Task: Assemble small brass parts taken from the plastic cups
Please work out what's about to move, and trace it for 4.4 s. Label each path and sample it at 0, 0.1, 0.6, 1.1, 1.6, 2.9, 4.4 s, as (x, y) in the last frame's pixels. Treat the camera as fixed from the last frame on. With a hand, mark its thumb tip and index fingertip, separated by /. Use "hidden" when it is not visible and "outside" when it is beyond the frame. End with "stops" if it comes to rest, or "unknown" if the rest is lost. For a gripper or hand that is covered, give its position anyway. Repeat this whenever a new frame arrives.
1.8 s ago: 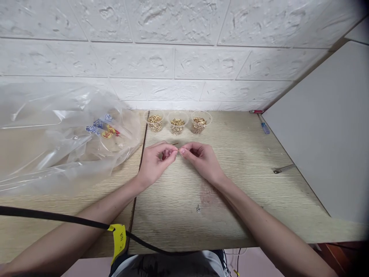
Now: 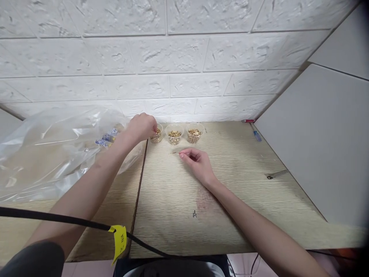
left hand: (150, 133)/(155, 133) (151, 132)/(156, 132) (154, 130)/(156, 134) (176, 160)/(178, 161) (175, 161)/(176, 163) (174, 158)/(174, 157) (175, 161)/(175, 161)
right hand: (179, 154)/(179, 155) (180, 153)/(180, 155) (180, 153)/(180, 155) (180, 154)/(181, 155) (177, 158)/(178, 159) (176, 155)/(176, 158) (178, 159)/(175, 163)

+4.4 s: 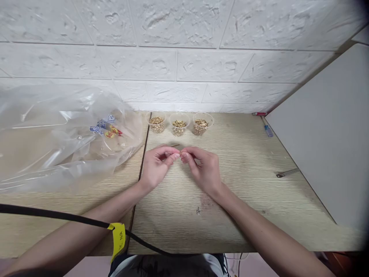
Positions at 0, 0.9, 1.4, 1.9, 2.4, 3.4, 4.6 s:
left hand: (180, 154)/(180, 154) (179, 153)/(181, 149) (180, 152)/(181, 152) (180, 153)/(180, 155) (179, 154)/(180, 158) (174, 154)/(167, 161) (177, 156)/(167, 163)

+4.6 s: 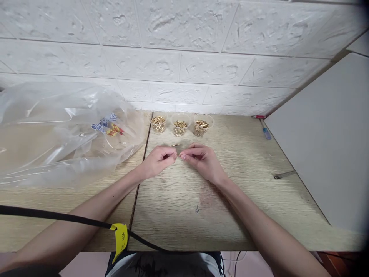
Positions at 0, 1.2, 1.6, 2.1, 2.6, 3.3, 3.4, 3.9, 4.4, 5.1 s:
small brass pin assembly: (179, 156) (180, 156) (180, 159) (181, 159) (181, 154) (181, 155) (181, 155) (181, 149) (181, 152) hidden
small brass insert: (177, 156) (178, 157) (178, 159) (180, 160) (180, 154) (180, 155) (180, 155) (177, 148) (180, 152) hidden
left hand: (177, 155)/(168, 162) (176, 158)/(167, 163) (177, 161)/(169, 167) (178, 162)/(171, 168) (179, 156)/(174, 163) (179, 156)/(178, 157) (180, 155)/(179, 157) (177, 149)/(176, 148) (181, 153)/(180, 154) (116, 126)/(119, 128)
right hand: (180, 155)/(177, 158) (181, 156)/(178, 158) (182, 157)/(180, 163) (182, 158)/(180, 165) (183, 154)/(179, 156) (181, 155)/(179, 158) (181, 154)/(179, 158) (182, 152)/(182, 152) (182, 150)/(182, 157) (184, 148)/(182, 154)

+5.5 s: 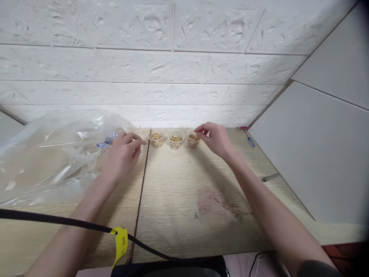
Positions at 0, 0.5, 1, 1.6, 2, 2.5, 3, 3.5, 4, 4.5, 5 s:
small brass sleeve: hidden hidden hidden (202, 136) (194, 144) (193, 149) (195, 152) (192, 152) (183, 162) stops
tiny brass plunger: hidden hidden hidden hidden hidden hidden hidden (181, 148) (181, 163) stops
left hand: (139, 145)/(147, 145) (158, 156)/(163, 156) (173, 159)/(174, 157) (119, 142)/(121, 143) (116, 140)/(121, 140) (173, 135)/(178, 138) (174, 139)/(176, 140) (181, 149)/(181, 149) (183, 163)/(182, 164) stops
right hand: (198, 134)/(194, 135) (198, 135)/(196, 138) (196, 133)/(195, 137) (203, 134)/(203, 137) (195, 144)/(194, 141) (195, 152)/(194, 145) (196, 151)/(196, 150) (193, 151)/(193, 151) (184, 161)/(184, 161) stops

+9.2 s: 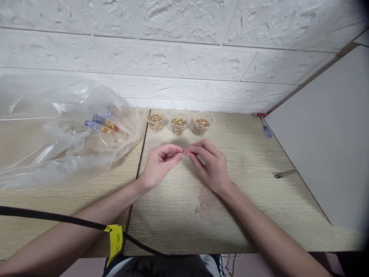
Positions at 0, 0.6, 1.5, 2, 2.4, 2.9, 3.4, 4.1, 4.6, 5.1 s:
left hand: (186, 155)/(183, 152) (185, 154)/(181, 151) (184, 153)/(174, 153) (184, 155)/(174, 157) (185, 155)/(176, 156) (183, 153)/(184, 151) (184, 152)/(181, 149) (183, 153)/(182, 152) (184, 153)/(184, 155) (187, 154)/(184, 151)

